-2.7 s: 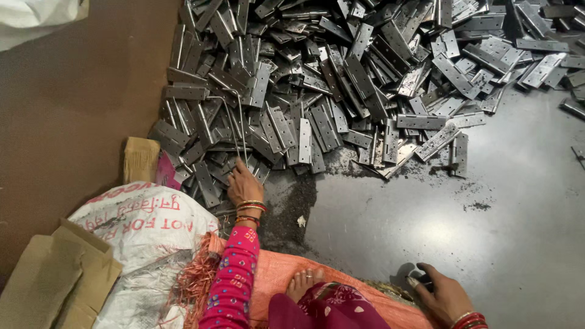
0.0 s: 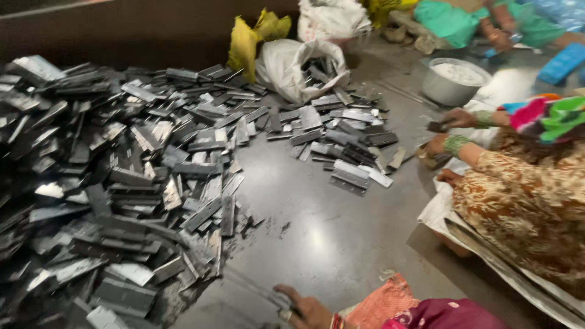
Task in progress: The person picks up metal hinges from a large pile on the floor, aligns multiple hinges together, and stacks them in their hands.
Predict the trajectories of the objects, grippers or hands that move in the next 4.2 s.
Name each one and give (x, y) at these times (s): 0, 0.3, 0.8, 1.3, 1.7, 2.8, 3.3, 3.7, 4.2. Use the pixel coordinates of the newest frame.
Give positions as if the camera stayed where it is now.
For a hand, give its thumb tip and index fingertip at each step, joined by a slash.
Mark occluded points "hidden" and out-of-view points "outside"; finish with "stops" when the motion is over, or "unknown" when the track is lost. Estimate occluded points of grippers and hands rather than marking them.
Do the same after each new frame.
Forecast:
bent metal wire hook: (254, 289) (270, 224) (148, 175) (197, 206) (283, 239) (256, 248) (206, 186) (193, 185) (269, 251)
right hand: (280, 310)/(275, 283) (296, 254)/(294, 233) (206, 203)/(190, 185) (263, 251)/(239, 228) (334, 271)/(321, 248) (320, 277)/(301, 257) (259, 221)/(248, 202) (239, 215)/(229, 197) (328, 294)/(315, 266)

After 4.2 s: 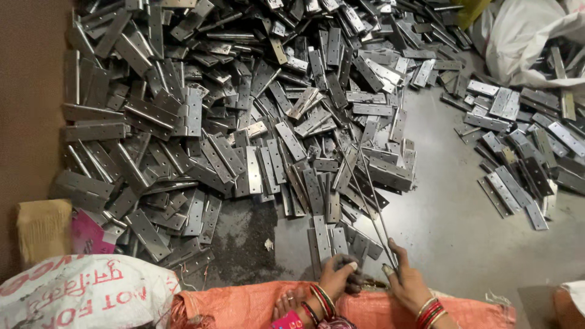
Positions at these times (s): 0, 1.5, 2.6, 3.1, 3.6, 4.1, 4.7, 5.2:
bent metal wire hook: (368, 196) (434, 161) stops
stack of metal hinges: (334, 245) (343, 251) (330, 253) (329, 247) (331, 250) (332, 247) (326, 244) (317, 249)
left hand: (354, 262)/(356, 259) (332, 261)/(314, 253) (322, 274)/(315, 250) (315, 253)/(296, 237) (314, 238)/(306, 219) (305, 232)/(300, 209) (319, 258)/(302, 242) (312, 265)/(301, 246)
right hand: (387, 267)/(394, 238) (353, 256)/(372, 249) (323, 265)/(334, 252) (329, 255)/(337, 247) (333, 251)/(334, 248) (330, 253)/(335, 248) (332, 250)/(334, 246) (323, 263)/(328, 246)

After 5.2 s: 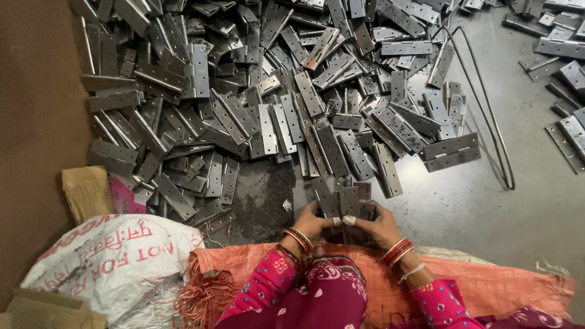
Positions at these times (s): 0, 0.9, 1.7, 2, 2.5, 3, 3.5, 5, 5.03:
stack of metal hinges: (343, 207) (353, 210) (348, 204) (362, 202) (361, 204) (375, 195) (406, 196) (392, 197) (395, 193)
left hand: (339, 220)/(329, 202) (345, 222)/(329, 201) (333, 212)/(342, 185) (347, 214)/(352, 187) (346, 212)/(356, 184) (368, 212)/(379, 168) (377, 201)/(393, 173) (384, 197)/(374, 182) (384, 199)/(372, 183)
right hand: (350, 219)/(356, 203) (353, 217)/(354, 205) (351, 223)/(354, 189) (369, 215)/(368, 193) (365, 216)/(364, 191) (382, 216)/(387, 175) (404, 209)/(413, 181) (398, 201)/(381, 195) (397, 195)/(376, 198)

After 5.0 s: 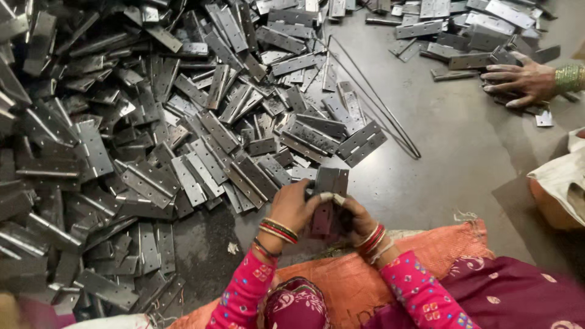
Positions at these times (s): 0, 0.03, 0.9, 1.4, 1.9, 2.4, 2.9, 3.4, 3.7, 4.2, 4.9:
stack of metal hinges: (329, 201) (332, 196) (507, 78) (476, 93) stops
stack of metal hinges: hidden hidden hidden hidden (309, 151) (317, 168) (335, 186) (379, 174) (375, 173) (380, 170) (353, 196)
left hand: (328, 201)/(316, 189) (328, 202)/(314, 191) (316, 219)/(312, 203) (320, 204)/(320, 188) (310, 152)/(310, 150) (302, 173)/(301, 164) (326, 186)/(325, 181) (329, 179)/(332, 169) (328, 176)/(329, 167) (329, 185)/(325, 179) (317, 174)/(308, 167)
right hand: (342, 198)/(327, 198) (340, 194)/(323, 203) (448, 85)/(470, 85) (364, 162)/(361, 139) (363, 166)/(363, 141) (365, 176)/(371, 158) (339, 178)/(336, 174) (370, 159)/(374, 164) (366, 161)/(370, 164) (373, 156)/(376, 161) (350, 175)/(341, 182)

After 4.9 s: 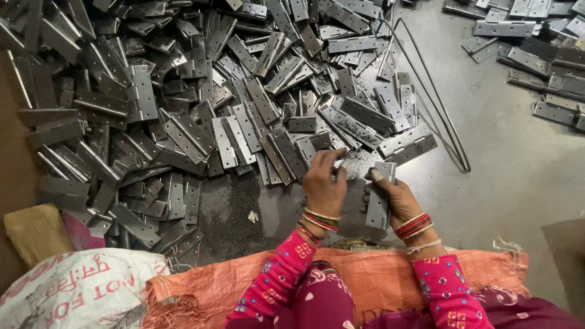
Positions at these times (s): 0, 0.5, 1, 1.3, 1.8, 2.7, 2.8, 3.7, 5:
stack of metal hinges: (380, 195) (391, 191) (392, 191) (392, 190) (374, 197) (382, 197) (382, 197) (383, 195) (373, 196)
folded metal hinge: (307, 152) (305, 153) (313, 162) (309, 178) hidden hidden hidden hidden hidden
left hand: (349, 164)/(341, 155) (330, 168)/(300, 136) (310, 163)/(307, 154) (309, 181)/(310, 167) (352, 178)/(350, 171) (324, 162)/(310, 145) (326, 162)/(313, 146) (319, 162)/(315, 154) (294, 156)/(288, 149)
right hand: (382, 173)/(371, 177) (389, 176)/(382, 173) (388, 173)/(382, 173) (387, 171)/(383, 172) (378, 175)/(367, 177) (376, 178)/(374, 178) (377, 178)/(374, 177) (377, 175)/(375, 175) (376, 185)/(366, 176)

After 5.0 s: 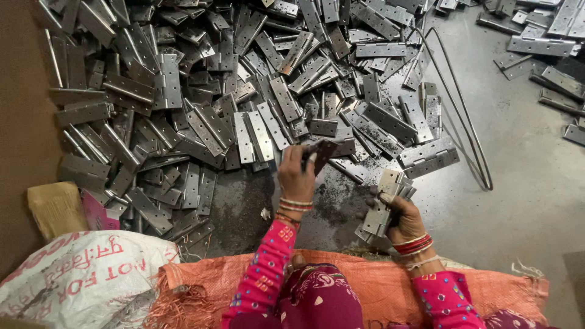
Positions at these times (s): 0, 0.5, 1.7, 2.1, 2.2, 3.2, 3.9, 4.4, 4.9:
stack of metal hinges: (385, 206) (388, 203) (382, 212) (382, 211) (383, 211) (383, 212) (373, 214) (416, 194) outside
left hand: (309, 157)/(303, 150) (282, 162)/(286, 160) (286, 175)/(276, 162) (284, 187)/(282, 175) (284, 188)/(280, 177) (296, 206)/(288, 190) (315, 187)/(313, 175) (343, 210)/(341, 193) (276, 185)/(258, 168)
right hand: (390, 195)/(379, 185) (393, 194)/(385, 182) (384, 195)/(376, 191) (383, 194)/(375, 190) (384, 194)/(375, 191) (380, 194)/(376, 188) (382, 190)/(366, 186) (440, 179)/(434, 172) (541, 137)/(553, 131)

